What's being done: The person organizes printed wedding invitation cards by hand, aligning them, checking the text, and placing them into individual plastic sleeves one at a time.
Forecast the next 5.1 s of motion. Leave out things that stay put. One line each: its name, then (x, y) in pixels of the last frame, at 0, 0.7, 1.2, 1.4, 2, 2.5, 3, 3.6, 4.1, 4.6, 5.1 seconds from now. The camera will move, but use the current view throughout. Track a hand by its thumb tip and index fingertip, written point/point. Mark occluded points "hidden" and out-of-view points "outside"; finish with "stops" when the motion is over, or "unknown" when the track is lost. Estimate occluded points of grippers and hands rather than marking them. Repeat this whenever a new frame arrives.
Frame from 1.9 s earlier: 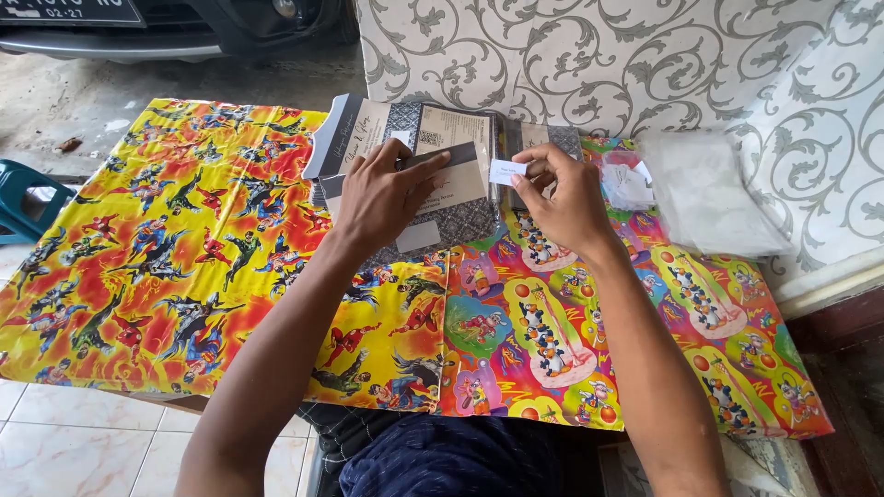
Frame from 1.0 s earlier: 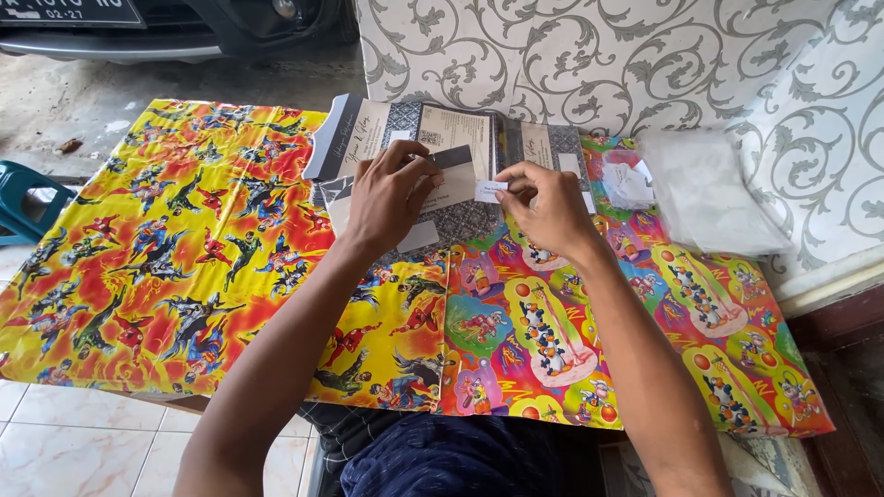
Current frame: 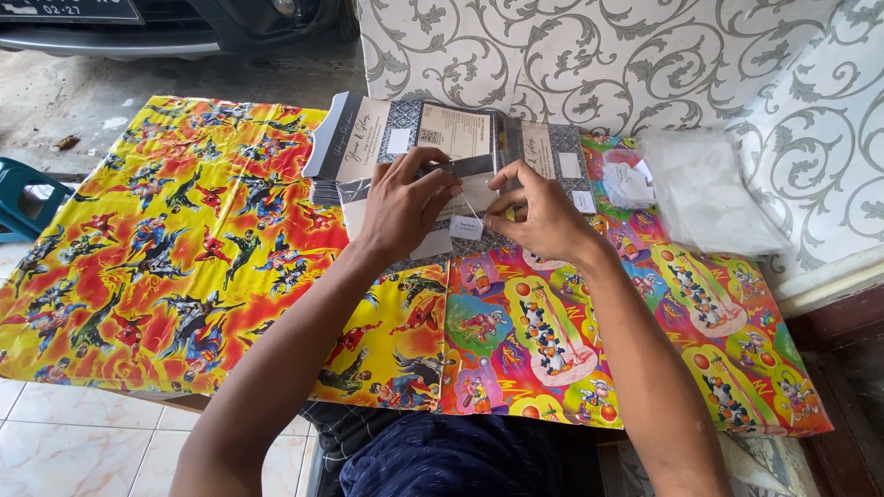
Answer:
wedding invitation card in clear plastic sleeve: (423, 215) (422, 217) (421, 213) (419, 209) (460, 253) (467, 287) (469, 289) (474, 290) (478, 288) stops
small white name label: (467, 228) (462, 229) (465, 236) (466, 224) (508, 231) (505, 258) stops
left hand: (457, 185)/(454, 186) (458, 187)/(457, 187) (448, 178)/(446, 177) (437, 166)/(435, 168) (437, 176)/(413, 148) (442, 223)/(457, 192) (442, 221)/(453, 203) (440, 208)/(445, 209) (440, 211)/(442, 211) (442, 212)/(444, 211) (439, 219)/(444, 214)
right hand: (491, 222)/(493, 188) (480, 226)/(486, 185) (499, 202)/(499, 171) (506, 185)/(525, 153) (517, 196)/(516, 185) (501, 227)/(506, 218) (503, 233)/(508, 223) (508, 225)/(513, 218) (507, 213)/(512, 212) (511, 211)/(511, 216) (517, 222)/(516, 221)

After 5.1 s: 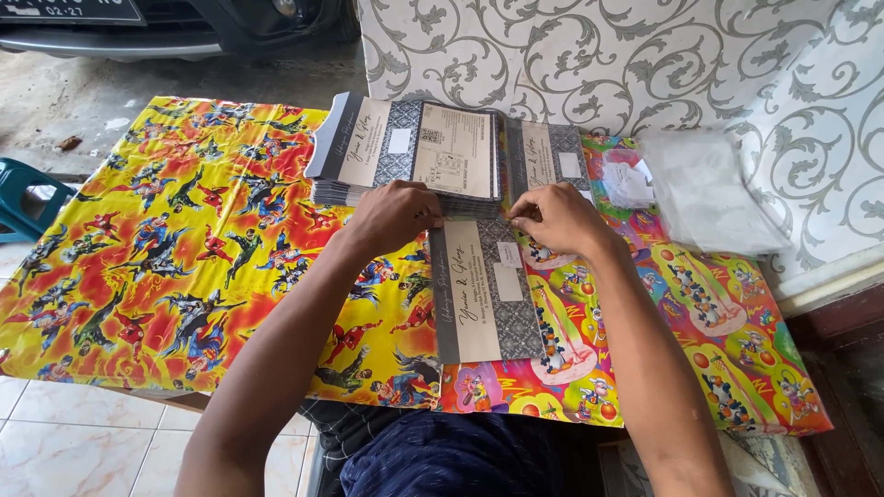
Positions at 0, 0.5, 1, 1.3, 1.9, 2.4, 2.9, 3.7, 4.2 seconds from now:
left hand: (439, 218)/(444, 213) (434, 224)/(446, 216) (430, 224)/(440, 220) (430, 224)/(438, 226) (426, 242)/(429, 243) (417, 247)/(427, 241) (415, 256)/(430, 241) (414, 235)/(429, 229) (411, 242)/(429, 242)
right hand: (517, 221)/(516, 219) (509, 224)/(508, 217) (512, 226)/(507, 223) (509, 227)/(507, 228) (528, 224)/(512, 239) (528, 229)/(513, 238) (525, 244)/(511, 246) (527, 237)/(528, 231) (478, 216)/(493, 217)

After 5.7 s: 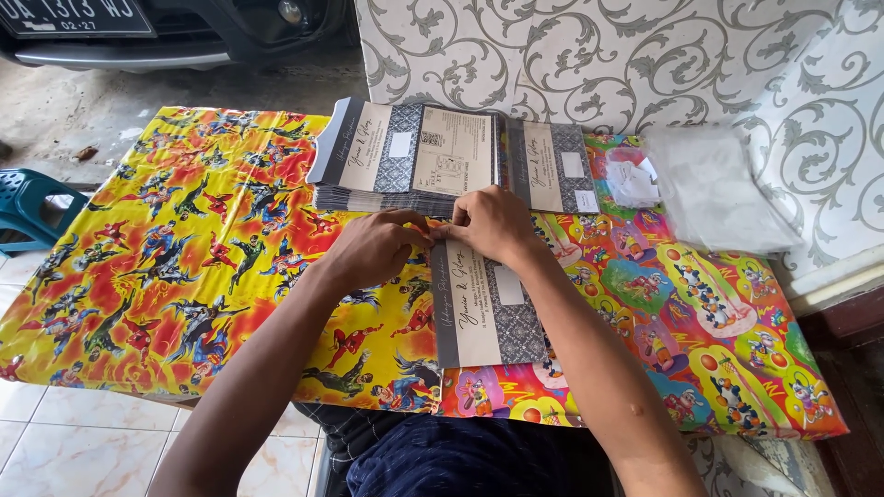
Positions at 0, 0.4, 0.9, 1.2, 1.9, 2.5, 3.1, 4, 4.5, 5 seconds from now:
right hand: (428, 227)/(462, 232) (440, 230)/(476, 236) (463, 231)/(496, 231) (480, 230)/(514, 225) (508, 234)/(540, 225) (432, 228)/(468, 230) (425, 230)/(461, 237) (437, 230)/(482, 234) (472, 229)/(510, 222) (494, 235)/(527, 226)

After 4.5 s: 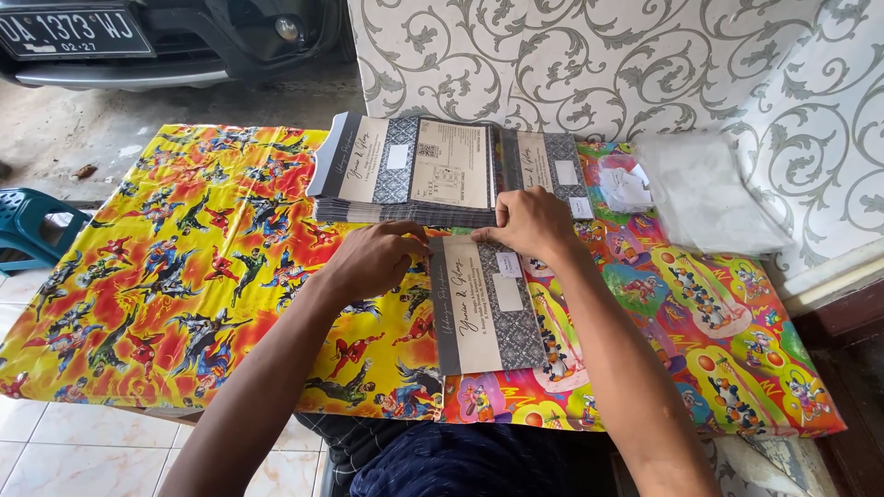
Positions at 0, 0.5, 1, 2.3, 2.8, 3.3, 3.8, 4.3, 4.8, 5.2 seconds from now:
wedding invitation card in clear plastic sleeve: (483, 301) (481, 303) (479, 303) (488, 181) (487, 170) (475, 184) (483, 180) (480, 174) (466, 204) (463, 205)
small white name label: (508, 265) (507, 268) (507, 269) hidden (481, 242) (412, 216) (414, 203) (407, 199) (408, 237) (413, 240)
left hand: (410, 258)/(429, 259) (410, 258)/(428, 259) (411, 259)/(431, 256) (432, 245)/(428, 206) (427, 233)/(424, 200) (394, 200)/(397, 182) (399, 203)/(400, 183) (398, 202)/(397, 181) (392, 203)/(391, 179) (405, 213)/(403, 187)
right hand: (469, 237)/(506, 230) (491, 242)/(523, 233) (510, 231)/(526, 229) (551, 137)/(546, 144) (544, 139)/(543, 154) (513, 202)/(513, 184) (516, 195)/(516, 175) (528, 181)/(531, 165) (527, 198)/(520, 176) (525, 215)/(514, 187)

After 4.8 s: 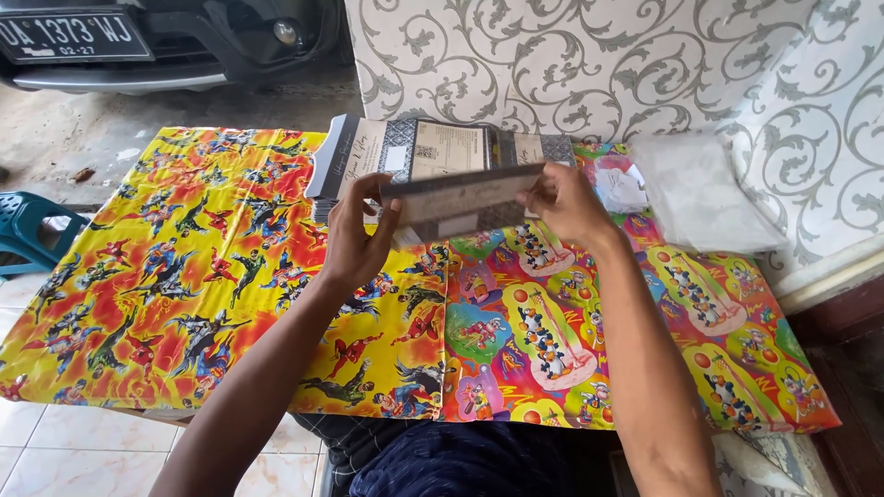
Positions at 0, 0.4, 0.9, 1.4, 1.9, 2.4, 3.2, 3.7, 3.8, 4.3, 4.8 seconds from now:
wedding invitation card in clear plastic sleeve: (463, 204) (460, 206) (461, 200) (444, 129) (458, 159) (447, 171) (450, 183) (437, 177) (436, 179) (435, 172) (445, 171)
small white name label: (406, 237) (411, 240) (407, 233) (438, 211) (462, 218) (471, 222) (471, 232) (467, 231) (464, 231) (466, 218) (475, 226)
left hand: (390, 204)/(389, 181) (403, 213)/(401, 188) (399, 208)/(399, 183) (398, 201)/(383, 178) (410, 215)/(409, 210) (409, 217)/(412, 204) (410, 214)/(410, 200) (406, 222)/(409, 209) (406, 220)/(408, 208) (406, 212)/(408, 198) (404, 217)/(403, 181)
right hand: (524, 199)/(516, 177) (522, 215)/(510, 188) (523, 206)/(516, 183) (489, 188)/(488, 166) (491, 185)/(493, 189) (488, 187)/(489, 189) (493, 222)/(490, 228) (484, 225)/(483, 223) (481, 227)/(482, 223) (476, 207)/(483, 210) (484, 212)/(487, 208)

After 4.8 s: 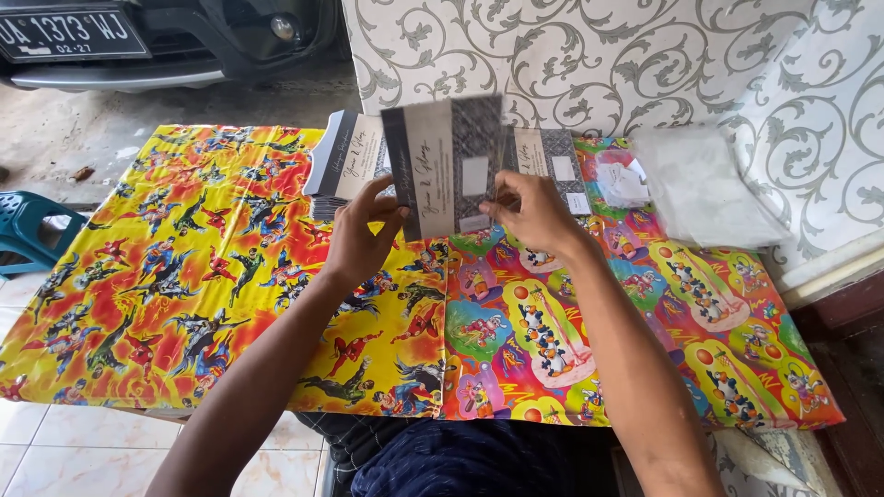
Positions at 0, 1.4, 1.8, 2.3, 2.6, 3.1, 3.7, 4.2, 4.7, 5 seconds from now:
wedding invitation card in clear plastic sleeve: (443, 167) (443, 151) (446, 149) (540, 104) (551, 137) (547, 172) (538, 176) (538, 174) stops
small white name label: (474, 222) (474, 220) (482, 216) (562, 176) (574, 188) hidden hidden hidden hidden hidden
left hand: (402, 214)/(400, 177) (408, 218)/(410, 190) (411, 216)/(411, 190) (408, 219)/(411, 191) (409, 222)/(413, 193) (411, 224)/(416, 196) (413, 226)/(417, 197) (412, 226)/(418, 198) (412, 223)/(416, 197) (400, 217)/(405, 194)
right hand: (483, 208)/(487, 204) (489, 198)/(488, 191) (494, 191)/(493, 185) (579, 148)/(572, 133) (595, 155)/(597, 147) (589, 177)/(596, 170) (559, 206)/(565, 185) (536, 221)/(534, 194) (541, 206)/(525, 194) (538, 190)/(539, 207)

